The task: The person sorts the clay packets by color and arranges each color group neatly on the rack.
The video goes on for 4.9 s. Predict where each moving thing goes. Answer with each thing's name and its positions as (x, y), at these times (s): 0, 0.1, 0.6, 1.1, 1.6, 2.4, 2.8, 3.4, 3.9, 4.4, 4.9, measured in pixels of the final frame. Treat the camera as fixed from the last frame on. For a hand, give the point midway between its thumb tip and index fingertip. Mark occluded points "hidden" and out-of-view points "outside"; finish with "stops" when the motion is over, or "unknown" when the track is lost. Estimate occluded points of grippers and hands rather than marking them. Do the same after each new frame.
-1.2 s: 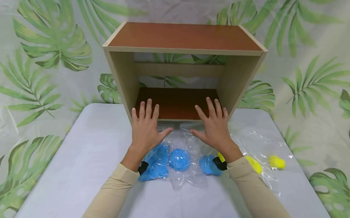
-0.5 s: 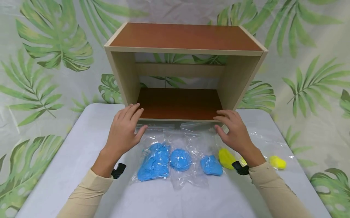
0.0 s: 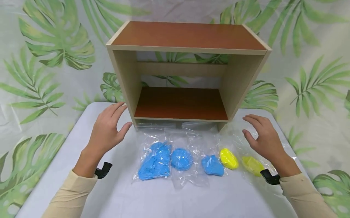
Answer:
left hand: (131, 115) (129, 112) (125, 97) (129, 78) (130, 77) stops
right hand: (245, 125) (249, 125) (267, 131) (286, 136) (289, 141) (282, 160) (274, 158) stops

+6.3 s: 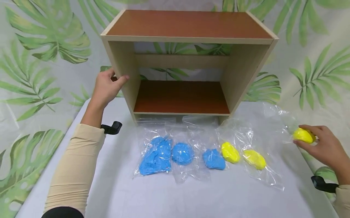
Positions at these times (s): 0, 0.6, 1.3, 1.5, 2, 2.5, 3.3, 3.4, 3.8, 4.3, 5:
yellow clay packet: (304, 136) (307, 125) (305, 117) (308, 113) (313, 98) (328, 80) (334, 43) (331, 39) (312, 27) (283, 21) (254, 27)
right hand: (297, 134) (301, 122) (299, 114) (302, 110) (309, 94) (325, 74) (328, 36) (326, 32) (307, 24) (282, 18) (252, 27)

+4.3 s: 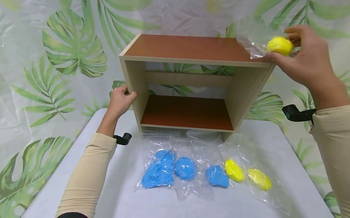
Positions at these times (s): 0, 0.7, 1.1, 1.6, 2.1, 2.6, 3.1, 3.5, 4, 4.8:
yellow clay packet: (279, 46) (254, 50) (250, 50) stops
right hand: (278, 44) (252, 50) (248, 49) (249, 48) (255, 43) (280, 58) (281, 106) (273, 137) (267, 165) (254, 175)

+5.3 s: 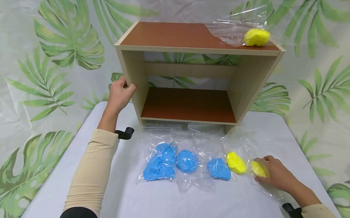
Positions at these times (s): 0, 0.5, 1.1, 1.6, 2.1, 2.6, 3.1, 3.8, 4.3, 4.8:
yellow clay packet: (259, 170) (260, 168) (264, 166) (279, 163) (282, 159) (285, 153) (285, 145) (288, 126) (294, 107) (289, 89)
right hand: (255, 170) (256, 168) (262, 167) (276, 163) (279, 159) (280, 152) (279, 141) (285, 121) (289, 104) (282, 82)

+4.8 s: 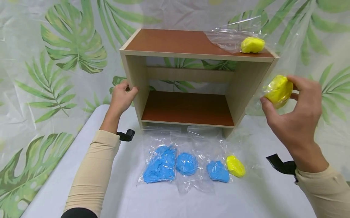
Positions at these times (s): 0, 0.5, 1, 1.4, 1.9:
yellow clay packet: (279, 91) (258, 73) (232, 54) (217, 38) (206, 28)
right hand: (276, 86) (255, 69) (231, 53) (217, 38) (206, 30)

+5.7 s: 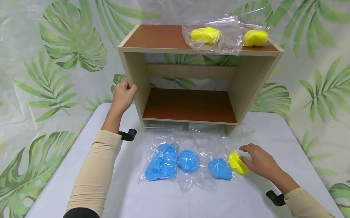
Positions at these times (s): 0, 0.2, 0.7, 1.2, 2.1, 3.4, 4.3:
yellow clay packet: (238, 163) (238, 163) (237, 162) (237, 163) (253, 151) (279, 130) (291, 107)
right hand: (241, 154) (238, 157) (235, 162) (236, 163) (250, 151) (277, 127) (289, 104)

